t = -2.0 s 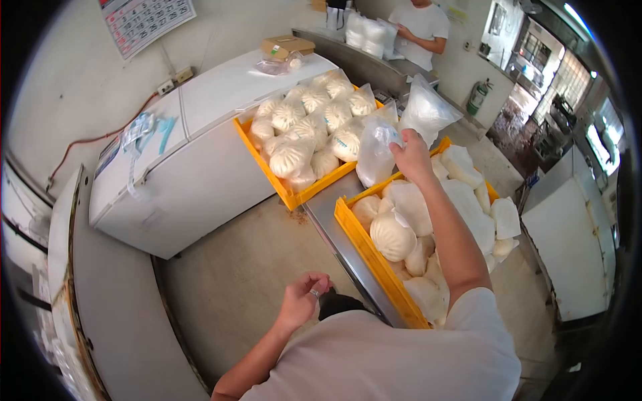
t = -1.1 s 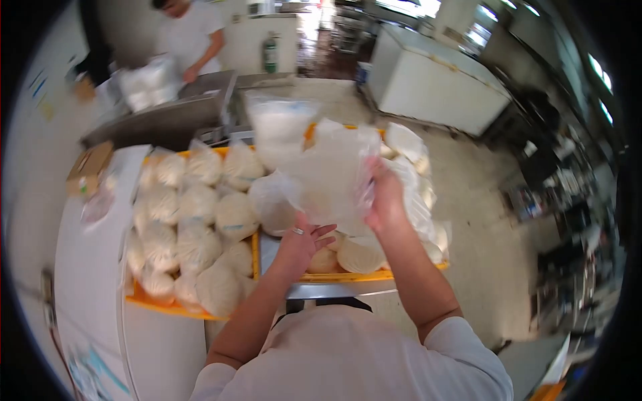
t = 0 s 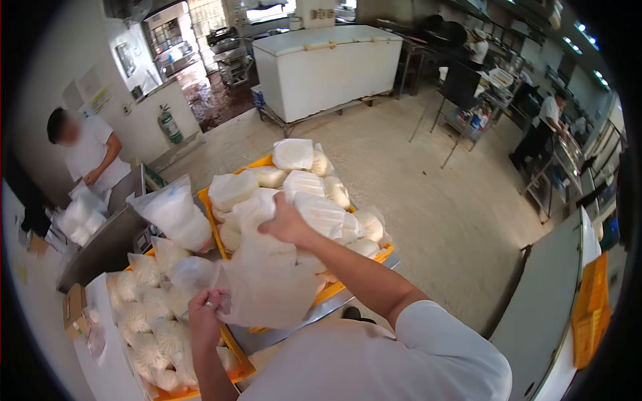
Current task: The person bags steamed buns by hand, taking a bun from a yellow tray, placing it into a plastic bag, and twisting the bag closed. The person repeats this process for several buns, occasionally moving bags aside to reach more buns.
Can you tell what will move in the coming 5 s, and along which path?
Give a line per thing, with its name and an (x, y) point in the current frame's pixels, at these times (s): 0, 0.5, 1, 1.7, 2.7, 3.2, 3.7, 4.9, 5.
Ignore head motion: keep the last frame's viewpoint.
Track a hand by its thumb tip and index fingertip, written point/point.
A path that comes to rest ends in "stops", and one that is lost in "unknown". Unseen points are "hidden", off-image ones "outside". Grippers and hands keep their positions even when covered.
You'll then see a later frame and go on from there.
clear plastic bag: (269, 286) (320, 265) (387, 255) (386, 236) (351, 239) (346, 258) (315, 245) (277, 251) (263, 267)
white steamed bun: (263, 211) (450, 238) (438, 316) (415, 269) (365, 245) (354, 269) (318, 265) (287, 254) (267, 272)
left hand: (214, 291)/(223, 291) (282, 232)/(290, 234) (381, 246)/(381, 248) (398, 261)/(393, 261) (382, 267)/(385, 266) (353, 226)/(354, 228) (293, 243)/(278, 204) (238, 230)/(276, 220) (219, 237)/(256, 243)
right hand: (262, 226)/(282, 200) (494, 220)/(443, 200) (465, 317)/(420, 287) (413, 264)/(414, 249) (358, 262)/(367, 241) (346, 272)/(357, 253) (319, 238)/(324, 236) (445, 217)/(411, 212) (361, 234)/(322, 250)

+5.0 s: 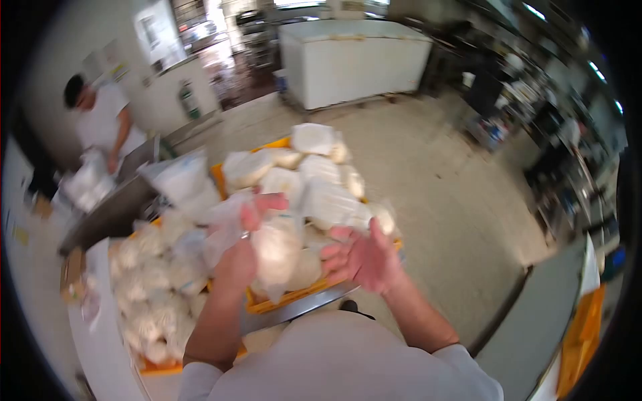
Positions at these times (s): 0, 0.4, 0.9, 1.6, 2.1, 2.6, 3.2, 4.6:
clear plastic bag: (271, 246) (255, 264) (211, 278) (152, 333) (142, 325) (153, 340) stops
white steamed bun: (275, 251) (257, 268) (208, 279) (153, 336) (141, 327) (154, 341) stops
clear plastic bag: hidden hidden hidden hidden (186, 260) (197, 246) (272, 249) (235, 227)
left hand: (232, 208)/(268, 219) (172, 257)/(198, 265) (187, 305)/(166, 293) (133, 346)/(129, 336) (138, 326)/(132, 318) (207, 263)/(219, 252) (225, 238)/(224, 237) (185, 215)/(188, 216)
right hand: (375, 223)/(334, 235) (339, 237)/(296, 199) (181, 292)/(184, 286) (153, 300)/(150, 285) (192, 244)/(190, 231) (210, 201)/(203, 197) (305, 239)/(306, 227) (308, 233)/(296, 220)

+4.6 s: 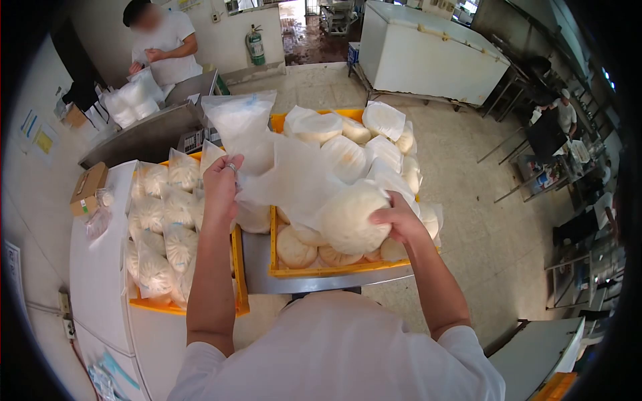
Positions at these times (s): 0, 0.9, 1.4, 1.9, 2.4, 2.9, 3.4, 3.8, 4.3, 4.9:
clear plastic bag: (291, 185) (384, 230) (410, 226) (380, 225) (330, 207) (267, 258) (252, 274) (256, 271) (252, 264) (179, 301)
white steamed bun: (354, 219) (390, 289) (393, 265) (376, 252) (327, 239) (271, 270) (253, 276) (259, 273) (253, 265) (176, 302)
left hand: (238, 157)/(241, 158) (365, 219)/(368, 217) (375, 239)/(375, 243) (353, 242)/(349, 242) (306, 181)/(307, 188) (246, 264)/(231, 227) (221, 282)/(221, 273) (186, 269)/(197, 266) (201, 302)/(203, 285) (156, 327)/(130, 301)
right hand: (372, 216)/(359, 198) (425, 276)/(396, 254) (424, 254)/(402, 238) (391, 231)/(387, 218) (319, 228)/(332, 197) (257, 245)/(261, 244) (217, 232)/(220, 232) (297, 221)/(271, 208) (268, 254)/(240, 228) (155, 279)/(142, 301)

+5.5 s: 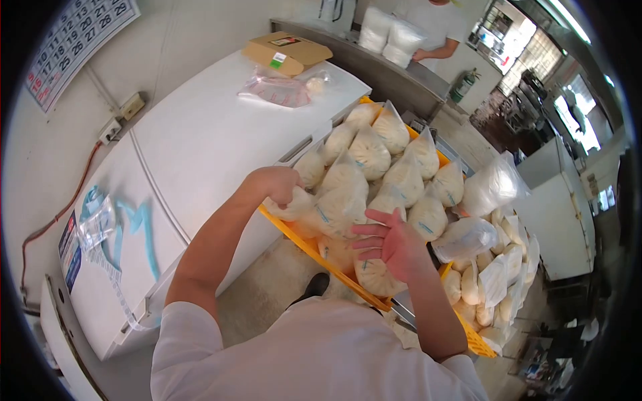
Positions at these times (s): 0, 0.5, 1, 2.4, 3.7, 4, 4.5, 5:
clear plastic bag: hidden hidden (469, 236) (469, 314) (479, 316) (478, 327) (487, 333) (500, 318)
white steamed bun: hidden hidden hidden (497, 283) (476, 350) (462, 339) (476, 334) (501, 317)
left hand: (282, 204)/(299, 191) (302, 183)/(309, 179) (357, 190)/(360, 183) (470, 289)/(469, 283) (482, 308)/(476, 312) (470, 321)/(466, 321) (486, 343)/(486, 342) (498, 347)/(504, 342)
right hand: (398, 208)/(366, 214) (515, 233)/(521, 225) (484, 218)/(485, 217) (506, 284)/(510, 283) (499, 349)/(483, 326) (482, 335)/(470, 323) (489, 332)/(483, 323) (487, 329)/(494, 320)

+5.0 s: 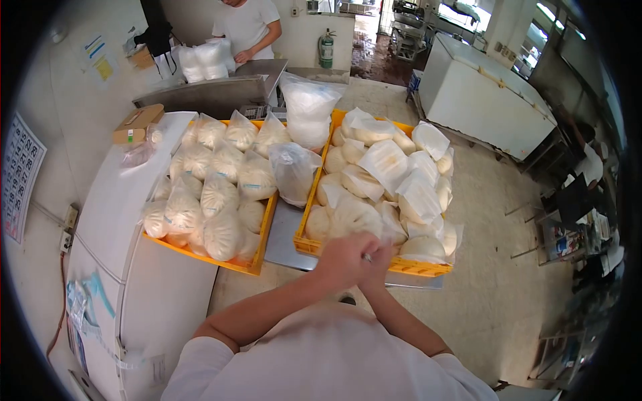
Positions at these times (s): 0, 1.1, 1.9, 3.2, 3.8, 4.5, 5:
clear plastic bag: (355, 223) (307, 234) (315, 208) (188, 229) stops
white steamed bun: (355, 222) hidden (321, 206) (188, 229) stops
clear plastic bag: hidden hidden hidden hidden (252, 168) (290, 154) (339, 185)
left hand: (373, 258)/(376, 249) (326, 246)/(328, 236) (291, 228)/(312, 199) (178, 235)/(174, 225) (177, 227)/(166, 209) (290, 205)/(295, 202) (308, 187)/(327, 187)
right hand: (355, 244)/(368, 230) (296, 240)/(296, 238) (398, 214)/(360, 233) (173, 234)/(171, 209) (266, 147)/(263, 132) (306, 129)/(309, 129) (373, 182)/(368, 184)

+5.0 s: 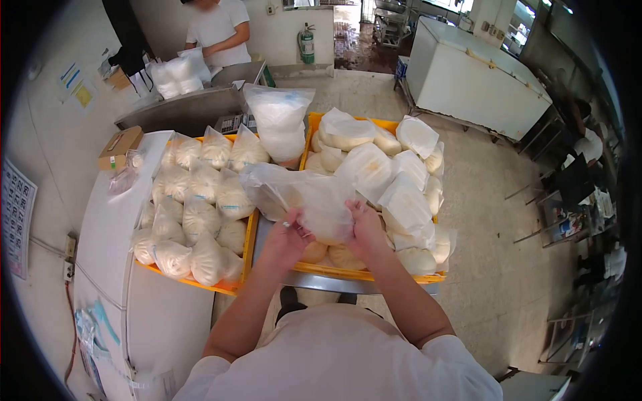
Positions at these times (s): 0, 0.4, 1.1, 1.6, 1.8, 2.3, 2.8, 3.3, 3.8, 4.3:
clear plastic bag: (313, 204) (303, 256) (257, 260) (264, 243) (282, 235) (344, 240) (343, 241) (344, 218) (329, 220) (305, 221)
white steamed bun: (326, 217) (326, 217) (330, 216) (345, 219) (339, 258) (347, 263) (345, 255) (347, 218) (332, 220) (305, 233)
left hand: (278, 211)/(299, 209) (293, 257)/(294, 229) (238, 248)/(237, 248) (245, 218)/(243, 223) (278, 203)/(272, 204) (324, 235)/(323, 240) (321, 252)/(321, 249) (326, 255)/(326, 250) (317, 230)/(326, 224) (307, 204)/(309, 188)
right hand: (349, 199)/(343, 202) (328, 230)/(327, 236) (322, 227)/(328, 209) (370, 214)/(350, 203) (363, 252)/(344, 218) (370, 251)/(351, 239) (361, 240)/(350, 237) (348, 222)/(341, 212) (322, 236)/(324, 235) (319, 204)/(325, 205)

